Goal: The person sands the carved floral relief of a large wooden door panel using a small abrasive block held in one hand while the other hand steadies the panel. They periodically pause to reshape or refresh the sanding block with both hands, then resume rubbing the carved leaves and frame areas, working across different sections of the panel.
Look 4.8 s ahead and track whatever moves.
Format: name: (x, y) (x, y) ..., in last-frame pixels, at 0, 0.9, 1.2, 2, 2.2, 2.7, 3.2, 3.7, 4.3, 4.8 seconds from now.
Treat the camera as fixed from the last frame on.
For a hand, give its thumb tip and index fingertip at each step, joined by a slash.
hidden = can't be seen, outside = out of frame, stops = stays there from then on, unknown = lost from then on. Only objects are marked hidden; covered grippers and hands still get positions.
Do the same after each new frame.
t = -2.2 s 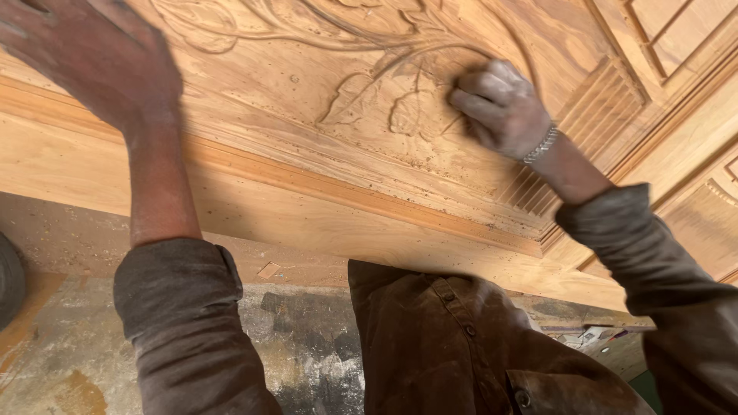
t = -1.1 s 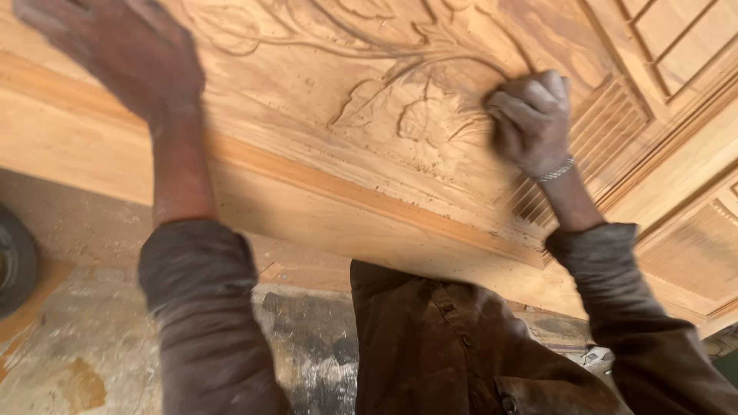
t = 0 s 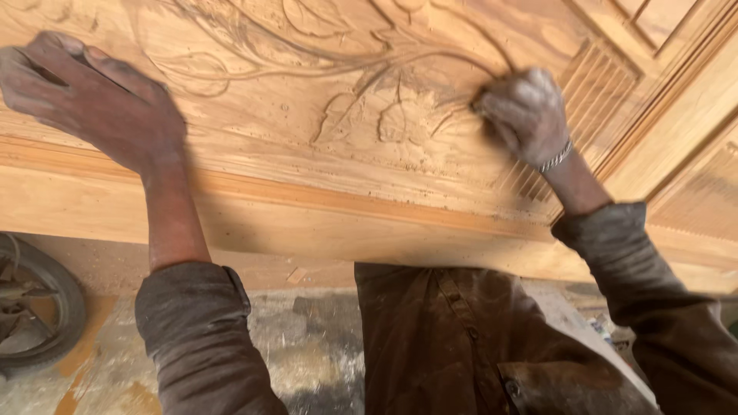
small folded abrasive block: (477, 105) (499, 113) (478, 111) (535, 117) (524, 131) (512, 136) (486, 153) (488, 117) (493, 111) (473, 102)
left hand: (100, 71)/(40, 47) (84, 67)/(64, 58) (80, 81)/(56, 65) (77, 74)/(98, 79) (84, 70)/(103, 96) (63, 65)/(76, 79) (61, 70)/(58, 70) (66, 67)/(73, 72) (75, 67)/(40, 49) (73, 50)/(53, 46)
right hand: (469, 106)/(472, 99) (500, 113)/(507, 100) (486, 103)/(495, 120) (540, 116)/(545, 119) (536, 133)/(544, 136) (515, 139)/(522, 156) (496, 144)/(486, 148) (484, 117)/(491, 112) (486, 114)/(488, 104) (482, 114)/(483, 103)

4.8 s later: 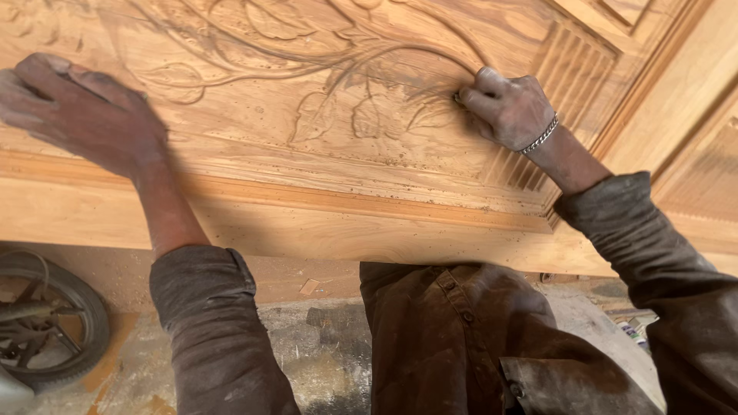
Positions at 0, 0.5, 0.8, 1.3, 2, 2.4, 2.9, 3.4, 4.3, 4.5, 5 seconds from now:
small folded abrasive block: (459, 98) (488, 99) (467, 100) (474, 113) (482, 108) (463, 98) (466, 108) (447, 109) (453, 105) stops
left hand: (76, 75)/(58, 73) (73, 79)/(54, 74) (67, 87)/(14, 66) (69, 80)/(55, 81) (73, 77)/(68, 76) (77, 89)/(52, 75) (65, 91)/(34, 78) (67, 98)/(37, 84) (73, 93)/(42, 80) (73, 92)/(42, 77) (74, 88)/(38, 69)
right hand: (469, 109)/(470, 98) (486, 106)/(503, 93) (472, 91)/(481, 108) (469, 113)/(476, 124) (475, 112)/(472, 105) (474, 94)/(476, 105) (463, 106)/(463, 104) (453, 109)/(459, 110) (460, 107)/(463, 107) (458, 108)/(465, 105) (467, 102)/(469, 104)

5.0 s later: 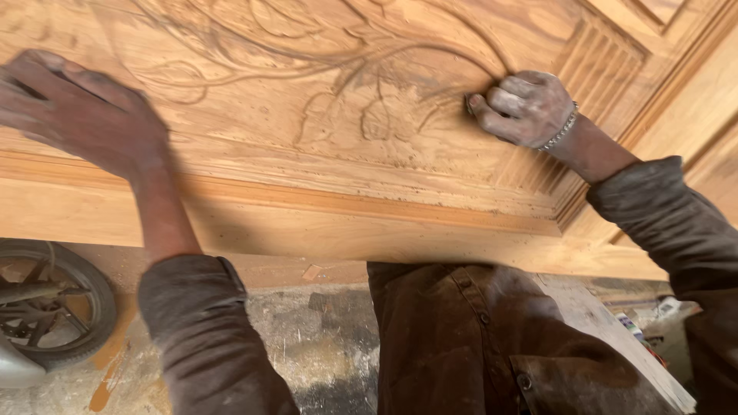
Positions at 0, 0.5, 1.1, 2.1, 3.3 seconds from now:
small folded abrasive block: (470, 104) (478, 103) (471, 98) (462, 98) (445, 63)
left hand: (71, 80)/(33, 59) (62, 81)/(28, 59) (73, 82)/(51, 69) (73, 74)/(34, 57) (108, 32)/(74, 29)
right hand: (480, 99)/(482, 101) (482, 102)/(489, 101) (466, 97)/(477, 89) (462, 95)/(455, 94) (464, 78)/(442, 61)

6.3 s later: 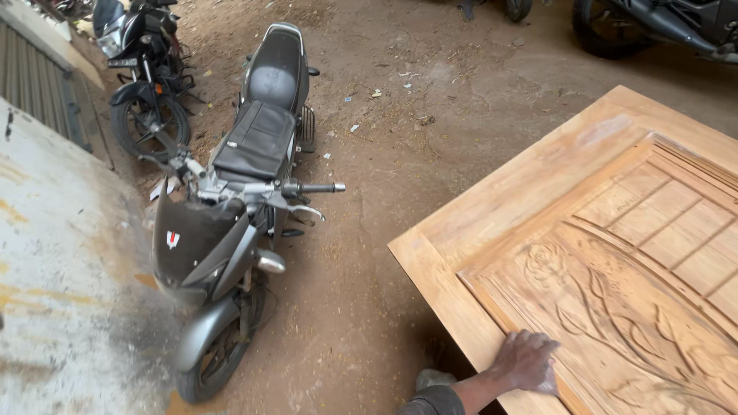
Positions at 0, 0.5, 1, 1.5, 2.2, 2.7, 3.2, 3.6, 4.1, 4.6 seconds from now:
small folded abrasive block: hidden hidden (499, 305) (499, 302) (498, 297) (510, 287) (513, 290) (515, 292) (517, 289) (519, 283)
left hand: (562, 364)/(566, 337) (505, 282)/(502, 289) (473, 265)/(475, 262) (472, 262)/(472, 258) (453, 268)/(455, 264) (469, 230)/(472, 223) (469, 231)/(472, 222) (469, 231)/(472, 222) (471, 227)/(473, 221) (471, 224)/(473, 218)
right hand: (642, 388)/(643, 389) (541, 301)/(543, 302) (500, 297)/(505, 294) (523, 287)/(525, 291) (499, 295)/(502, 302) (509, 289)/(511, 293) (509, 292)/(509, 296) (512, 292)/(509, 299) (515, 288)/(510, 300) (517, 287)/(515, 294)

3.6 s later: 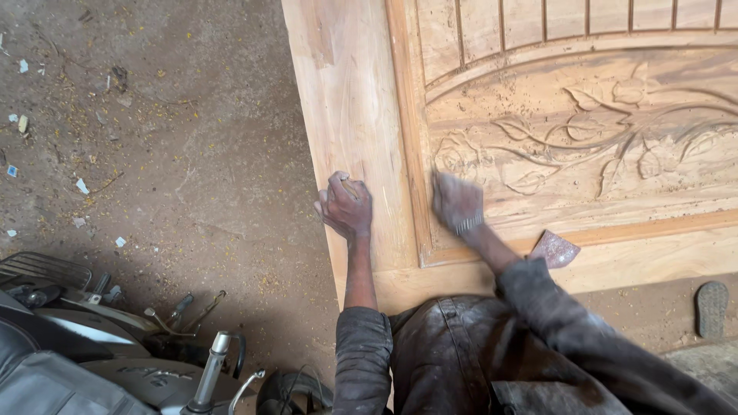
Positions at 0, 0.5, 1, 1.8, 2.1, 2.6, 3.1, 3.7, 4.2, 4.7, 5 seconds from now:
small folded abrasive block: (436, 173) (436, 172) (434, 168) (428, 232) (473, 197) (456, 162) (455, 155) (453, 155) (450, 159) stops
left hand: (349, 182)/(342, 175) (347, 179)/(342, 174) (344, 177)/(339, 172) (336, 175)/(330, 169) (332, 173)/(325, 167) (331, 173)/(326, 167) (338, 178)/(334, 173) stops
right hand: (435, 176)/(440, 183) (436, 174)/(443, 186) (437, 174)/(441, 179) (433, 234)/(433, 233) (472, 201)/(472, 198) (459, 166)/(461, 166) (451, 158)/(455, 158) (451, 152)/(451, 150) (442, 150)/(443, 148) (444, 162)/(446, 161) (449, 158)/(450, 157)

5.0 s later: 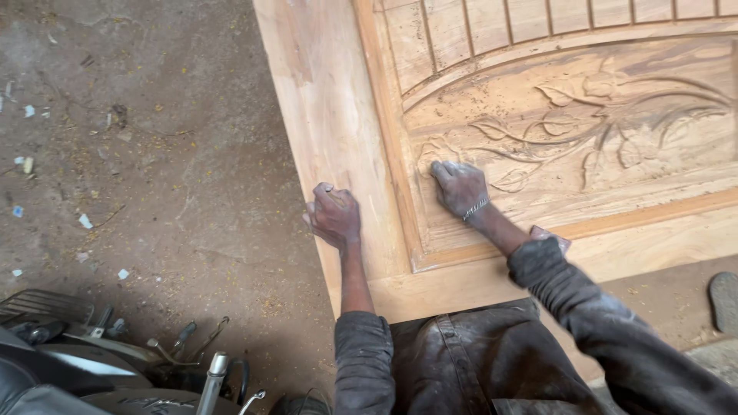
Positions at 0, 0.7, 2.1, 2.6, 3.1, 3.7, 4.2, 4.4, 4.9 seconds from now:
small folded abrasive block: (434, 168) (472, 230) hidden hidden hidden hidden hidden hidden hidden
left hand: (333, 192)/(327, 187) (378, 183)/(373, 173) (406, 151)/(404, 154) (391, 157)/(397, 156) (389, 157)/(395, 156) (379, 159)/(380, 157) (383, 161)/(383, 155) (387, 163)/(391, 155) (394, 158)/(399, 155)
right hand: (436, 164)/(437, 163) (470, 232)/(475, 229) (560, 243)/(554, 251) (554, 244)/(549, 245) (555, 243)/(550, 247) (551, 243)/(545, 247) (544, 240)/(539, 245) stops

